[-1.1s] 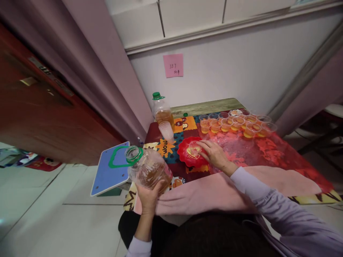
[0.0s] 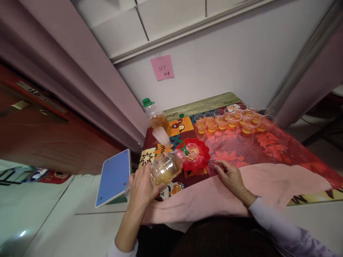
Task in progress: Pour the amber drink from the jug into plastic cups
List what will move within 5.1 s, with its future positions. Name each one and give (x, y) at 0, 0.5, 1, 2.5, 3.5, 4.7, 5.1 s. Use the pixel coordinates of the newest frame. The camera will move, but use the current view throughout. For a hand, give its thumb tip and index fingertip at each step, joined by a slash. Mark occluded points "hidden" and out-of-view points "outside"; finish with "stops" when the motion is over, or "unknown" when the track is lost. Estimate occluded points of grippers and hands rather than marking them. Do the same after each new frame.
open clear plastic jug with green handle: (165, 168) (163, 167) (162, 167) (161, 167) (150, 168) stops
small clear plastic cup: (192, 151) (192, 151) (192, 151) (192, 151) (192, 151) (229, 128) (233, 127)
left hand: (161, 183)/(152, 164) (161, 181)/(152, 162) (158, 179)/(150, 162) (158, 178)/(150, 161) (158, 180)/(137, 172) (160, 177)/(139, 169) (160, 177)/(140, 169)
right hand: (216, 166)/(214, 164) (216, 166)/(214, 164) (216, 166)/(213, 165) (216, 165)/(214, 164) (214, 165)/(212, 164) (224, 131)/(230, 123) (228, 128)/(239, 119)

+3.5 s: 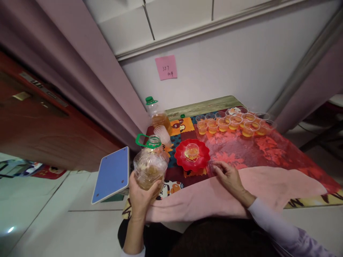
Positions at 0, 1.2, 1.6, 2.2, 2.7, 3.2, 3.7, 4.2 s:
open clear plastic jug with green handle: (150, 166) (151, 165) (151, 164) (156, 168) (155, 169) (154, 167) (159, 165) (166, 166)
small clear plastic cup: (192, 152) (230, 131) (234, 130) stops
small clear plastic cup: hidden hidden hidden hidden hidden (181, 131) (192, 152) (192, 152)
left hand: (158, 178)/(136, 169) (159, 176)/(139, 167) (160, 176)/(139, 167) (161, 181)/(139, 171) (160, 180)/(138, 171) (160, 179)/(138, 170) (164, 177)/(143, 165) (165, 180)/(151, 163)
right hand: (214, 166)/(212, 164) (225, 133)/(231, 126) (229, 130)/(239, 122) (163, 138)/(158, 134) (159, 136)/(159, 137) (181, 132)/(183, 133) (193, 154)/(193, 145) (216, 149)/(215, 148)

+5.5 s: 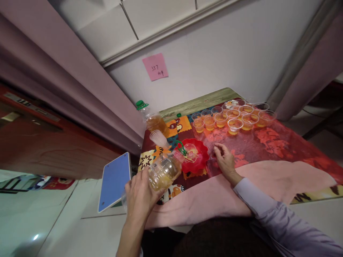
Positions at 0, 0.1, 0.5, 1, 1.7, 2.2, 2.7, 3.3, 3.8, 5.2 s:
open clear plastic jug with green handle: (162, 173) (162, 174) (161, 173) (162, 173) (162, 173) (162, 172) (162, 172) (163, 172) (160, 167) (154, 170)
small clear plastic cup: (190, 152) (190, 152) (190, 152) (190, 152) (190, 152) (190, 152) (190, 152) (190, 152) (190, 152) (208, 131)
left hand: (161, 186)/(150, 167) (161, 186)/(150, 168) (159, 186)/(149, 167) (159, 186)/(149, 166) (158, 186)/(149, 166) (158, 185)/(150, 166) (159, 184)/(150, 166) (159, 185)/(151, 166) (164, 179)/(147, 167) (164, 182)/(143, 174)
right hand: (215, 147)/(214, 145) (215, 147)/(214, 145) (215, 147)/(214, 145) (215, 147)/(214, 145) (215, 147)/(214, 145) (215, 147)/(214, 145) (215, 147)/(214, 145) (215, 147)/(214, 145) (215, 147)/(214, 144) (202, 135)/(208, 127)

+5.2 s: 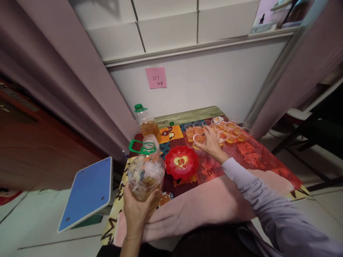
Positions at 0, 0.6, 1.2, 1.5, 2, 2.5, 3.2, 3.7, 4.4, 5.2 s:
open clear plastic jug with green handle: (146, 175) (145, 175) (145, 177) (145, 179) (145, 177) (149, 174) (155, 184) (156, 182) (155, 180) (155, 179)
small clear plastic cup: (199, 141) (210, 138) stops
small clear plastic cup: hidden hidden hidden (151, 140) (156, 128) (181, 160) stops
left hand: (156, 187)/(132, 179) (155, 189)/(131, 181) (154, 192)/(129, 183) (154, 194)/(129, 185) (153, 193)/(129, 184) (156, 188)/(134, 178) (153, 198)/(141, 178) (153, 194)/(142, 174) (152, 193)/(142, 172) (152, 192)/(143, 170)
right hand: (195, 143)/(200, 137) (205, 138)/(213, 130) (151, 146)/(147, 143) (153, 143)/(154, 144) (156, 132)/(158, 133) (181, 162)/(181, 161) (207, 153)/(204, 152) stops

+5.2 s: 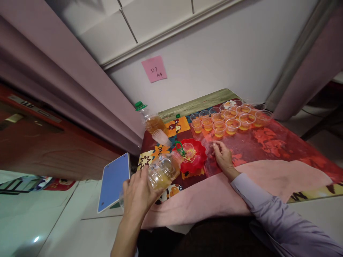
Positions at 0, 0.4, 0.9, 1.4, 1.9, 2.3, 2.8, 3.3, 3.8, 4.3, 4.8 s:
open clear plastic jug with green handle: (161, 173) (161, 173) (161, 173) (162, 173) (162, 173) (162, 173) (149, 169) (144, 179) stops
small clear plastic cup: (188, 151) (188, 151) (188, 151) (188, 151) (188, 151) (188, 151) (188, 151) (188, 151) (187, 150) (205, 129) (206, 133)
left hand: (159, 186)/(149, 166) (158, 186)/(149, 166) (158, 185)/(149, 166) (158, 186)/(148, 166) (159, 186)/(149, 167) (159, 186)/(149, 167) (157, 178)/(138, 172) (157, 184)/(138, 182) stops
right hand: (214, 143)/(212, 143) (214, 143)/(212, 143) (214, 143)/(212, 143) (214, 143)/(212, 143) (214, 143)/(212, 143) (214, 143)/(212, 143) (213, 143)/(212, 142) (205, 151)/(207, 144) (185, 154)/(186, 142) (201, 131)/(203, 118) (200, 130)/(203, 123)

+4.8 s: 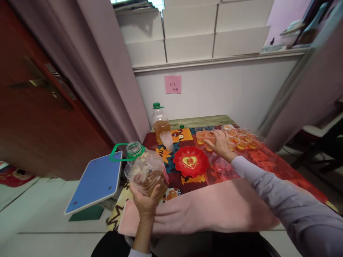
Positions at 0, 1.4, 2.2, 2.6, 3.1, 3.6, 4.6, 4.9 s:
open clear plastic jug with green handle: (146, 171) (148, 171) (159, 165) (164, 174) (166, 169) (165, 169) (166, 165) (166, 166)
small clear plastic cup: hidden (177, 133) (191, 158) stops
left hand: (158, 182)/(136, 176) (158, 184)/(136, 177) (163, 179)/(143, 165) (161, 188)/(150, 167) (164, 182)/(154, 160) (163, 181)/(154, 160) (164, 179)/(156, 157) (164, 179)/(156, 156)
right hand: (205, 139)/(208, 133) (178, 137)/(180, 138) (212, 153)/(212, 149) stops

